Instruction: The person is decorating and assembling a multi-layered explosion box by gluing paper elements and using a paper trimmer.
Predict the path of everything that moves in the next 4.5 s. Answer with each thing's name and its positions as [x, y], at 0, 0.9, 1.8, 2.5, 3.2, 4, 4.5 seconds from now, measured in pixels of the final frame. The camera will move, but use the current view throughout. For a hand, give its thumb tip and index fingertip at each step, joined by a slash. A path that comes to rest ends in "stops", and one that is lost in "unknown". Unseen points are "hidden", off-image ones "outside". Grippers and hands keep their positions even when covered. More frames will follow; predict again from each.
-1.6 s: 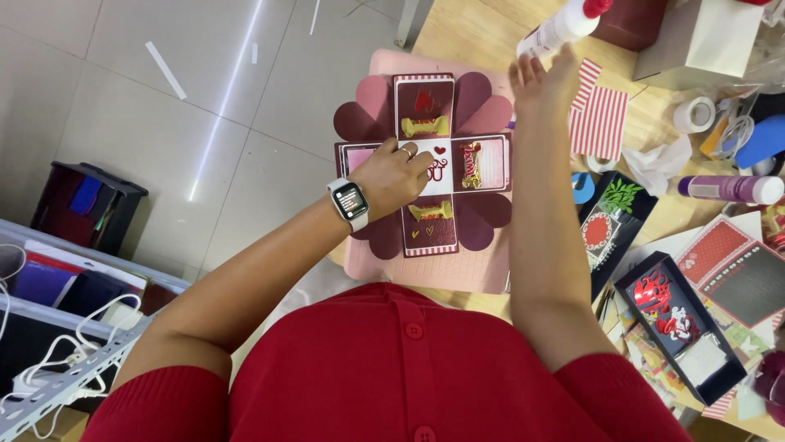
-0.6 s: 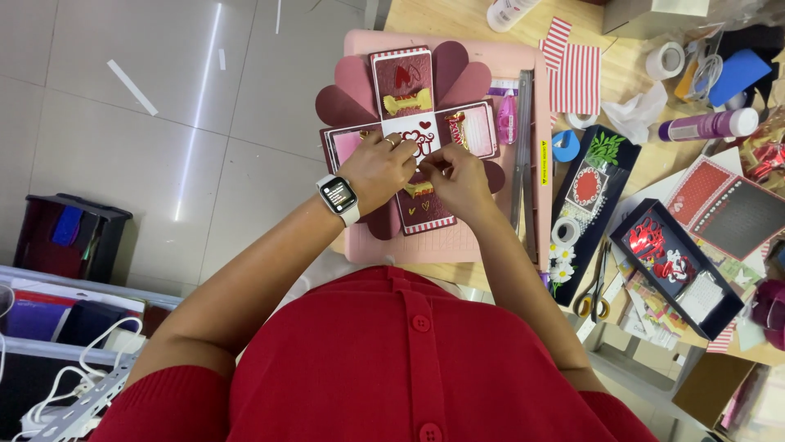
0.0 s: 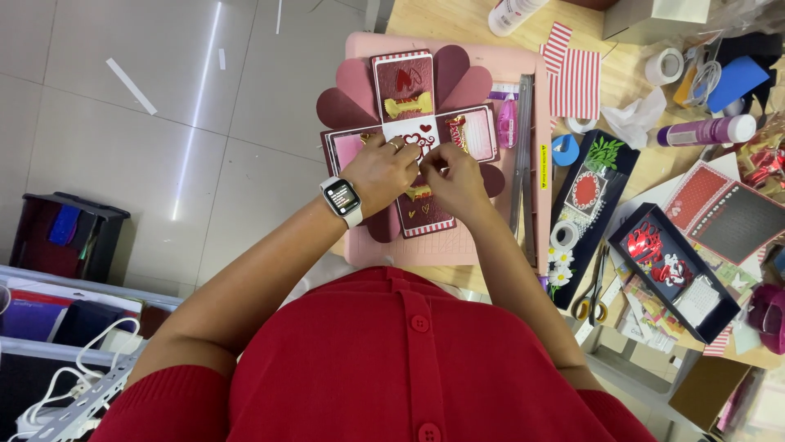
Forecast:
small gold heart cutout: [421, 166] [443, 190] [435, 204] stops
left hand: [412, 163]/[409, 168] [430, 209]/[426, 197] [415, 246]/[426, 222] [413, 250]/[428, 220] [403, 245]/[407, 216] [403, 216]/[406, 206] [407, 215]/[410, 214]
right hand: [425, 167]/[424, 163] [446, 191]/[452, 170] [436, 204]/[442, 196] [444, 199]/[453, 198] [442, 213]/[441, 223] [455, 210]/[454, 208] [452, 209]/[451, 204]

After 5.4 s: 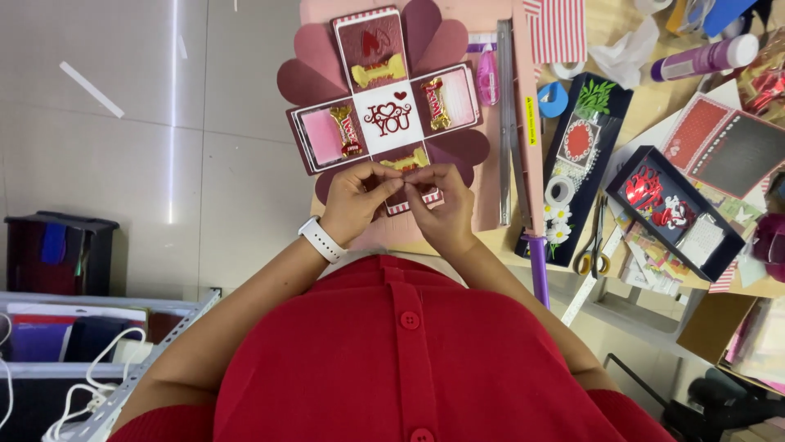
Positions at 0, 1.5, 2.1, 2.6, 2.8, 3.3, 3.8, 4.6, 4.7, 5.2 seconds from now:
white glue bottle with red cap: hidden outside [626, 117] [559, 137] [544, 135] [538, 133] [546, 135] stops
small gold heart cutout: [404, 179] [374, 132] [422, 152] [399, 159] stops
left hand: [401, 183]/[400, 174] [363, 128]/[353, 109] [411, 152]/[404, 121] [390, 163]/[382, 131] stops
right hand: [408, 183]/[415, 177] outside [597, 168]/[655, 53] [530, 186]/[561, 81] [516, 181]/[550, 81] [508, 180]/[545, 76] [512, 176]/[550, 80] stops

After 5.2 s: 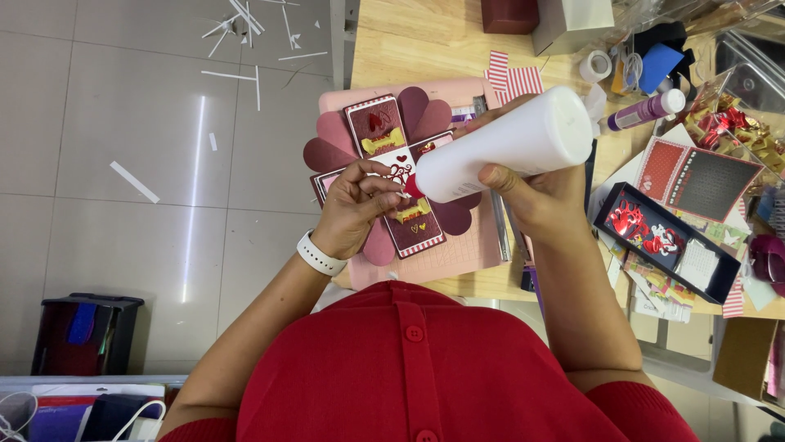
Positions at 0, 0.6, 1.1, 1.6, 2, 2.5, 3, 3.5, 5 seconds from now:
white glue bottle with red cap: [500, 147] [500, 152] [499, 153] [499, 155] [501, 156] [499, 75] [466, 41] [467, 47] hidden
small gold heart cutout: [404, 196] [403, 196] [405, 197] [405, 199] [404, 198] [389, 184] [380, 168] hidden [408, 229]
left hand: [395, 197]/[387, 175] [396, 195]/[387, 174] [396, 197]/[388, 175] [399, 199]/[390, 173] [396, 197]/[387, 173] [385, 181]/[376, 163] [380, 170]/[381, 145] [393, 175]/[396, 148] [401, 268]/[404, 263]
right hand: [483, 173]/[503, 115] [483, 179]/[503, 120] [476, 174]/[496, 119] [471, 177]/[495, 118] [475, 173]/[502, 116] [512, 45]/[505, 52] [471, 38]/[458, 37] [480, 64]/[474, 72] [411, 224]/[416, 214]

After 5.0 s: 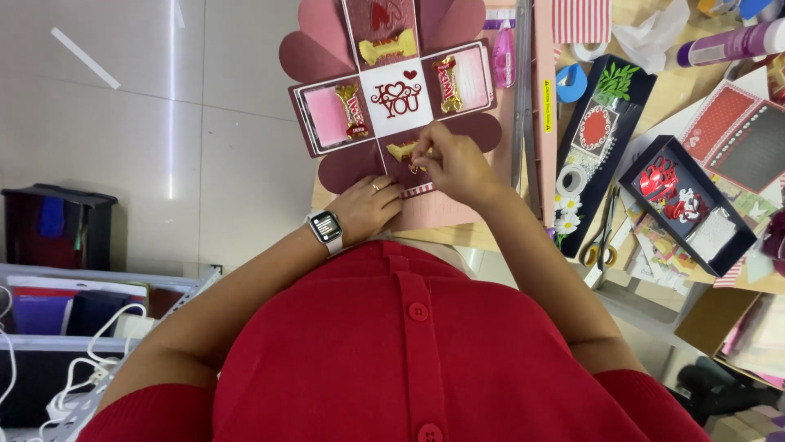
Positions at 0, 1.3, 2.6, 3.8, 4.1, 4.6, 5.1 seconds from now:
left hand: [397, 208]/[401, 202] [406, 215]/[399, 200] [402, 211]/[395, 198] [312, 153]/[307, 124] [315, 153]/[306, 121] [316, 147]/[307, 118] [315, 140]/[298, 110]
right hand: [416, 162]/[423, 151] [457, 168]/[457, 175] [439, 183]/[432, 190] [511, 109]/[503, 88] [507, 108]/[500, 86] [505, 110]/[504, 89] [453, 130]/[452, 109]

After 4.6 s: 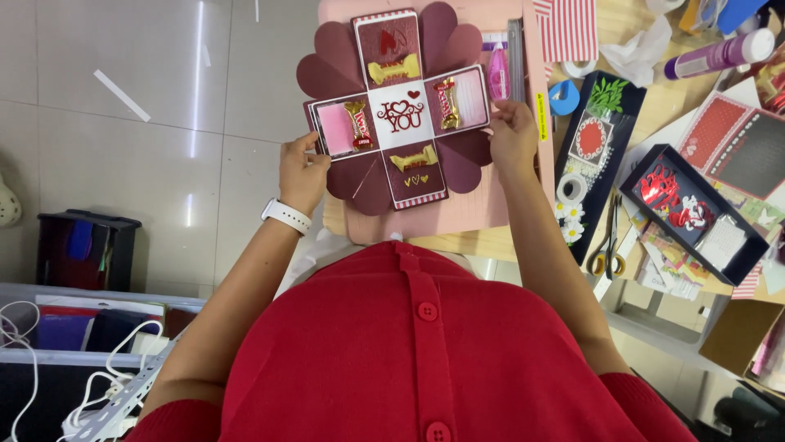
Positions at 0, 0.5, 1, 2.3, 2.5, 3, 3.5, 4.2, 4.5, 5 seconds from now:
left hand: [324, 161]/[316, 136] [323, 154]/[308, 128] [358, 136]/[352, 108] [403, 131]/[367, 54] [404, 118]/[382, 8] [377, 92]/[404, 14] [374, 107]/[417, 50] [340, 76]/[340, 50] [256, 105]/[260, 103] [351, 161]/[341, 138]
right hand: [498, 123]/[496, 104] [448, 140]/[446, 121] [443, 147]/[457, 129] [442, 170]/[446, 122] [434, 198]/[442, 124] [436, 188]/[450, 124] [429, 160]/[447, 92] [447, 138]/[477, 82] [493, 146]/[517, 114] [492, 127]/[494, 110]

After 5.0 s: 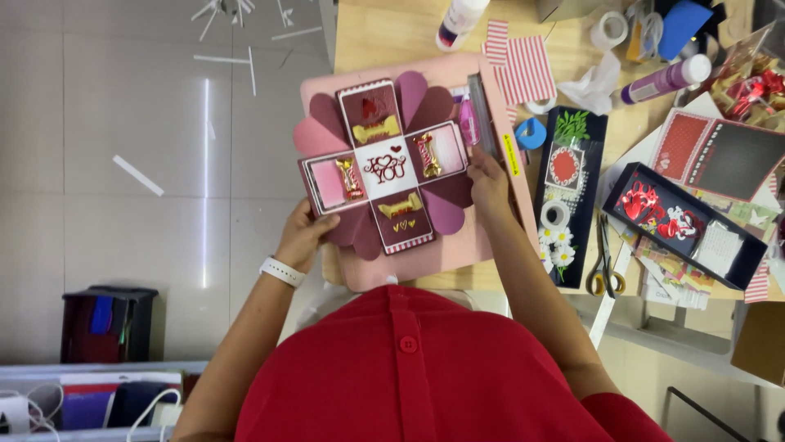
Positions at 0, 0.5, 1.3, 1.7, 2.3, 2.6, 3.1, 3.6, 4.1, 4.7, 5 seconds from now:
maroon and pink explosion box: [385, 167] [371, 155] [358, 6] outside stops
maroon square box lid: hidden outside outside outside [542, 18] [404, 160] [400, 175] [400, 175] [400, 175] [403, 173] [376, 165]
pink glue tape runner: [469, 122] [469, 122] [469, 122] [469, 122] [469, 122] [469, 122] [522, 88] [583, 50] [594, 47] [610, 42] [610, 42]
large red and white striped paper: [525, 70] [525, 70] [525, 70] [525, 70] [525, 70] [525, 70] [525, 70] [525, 70] [525, 70] [549, 65] [627, 58]
left hand: [342, 214]/[331, 194] [332, 217]/[322, 183] [301, 35]/[292, 1] [315, 27]/[303, 0] [279, 130]/[277, 120] [347, 155]/[345, 144] [364, 189]/[377, 178] [384, 195]/[389, 190] [365, 179]/[369, 180] [408, 213]/[392, 145] [373, 209]/[369, 136]
right hand: [470, 167]/[470, 151] [451, 157]/[445, 142] [426, 38]/[423, 25] [494, 1]/outside [499, 60]/[548, 42] [398, 201]/[436, 159] [440, 128]/[454, 105] [576, 76]/[577, 44] [564, 67]/[572, 48] [566, 84]/[571, 90] [629, 91]/[625, 95]

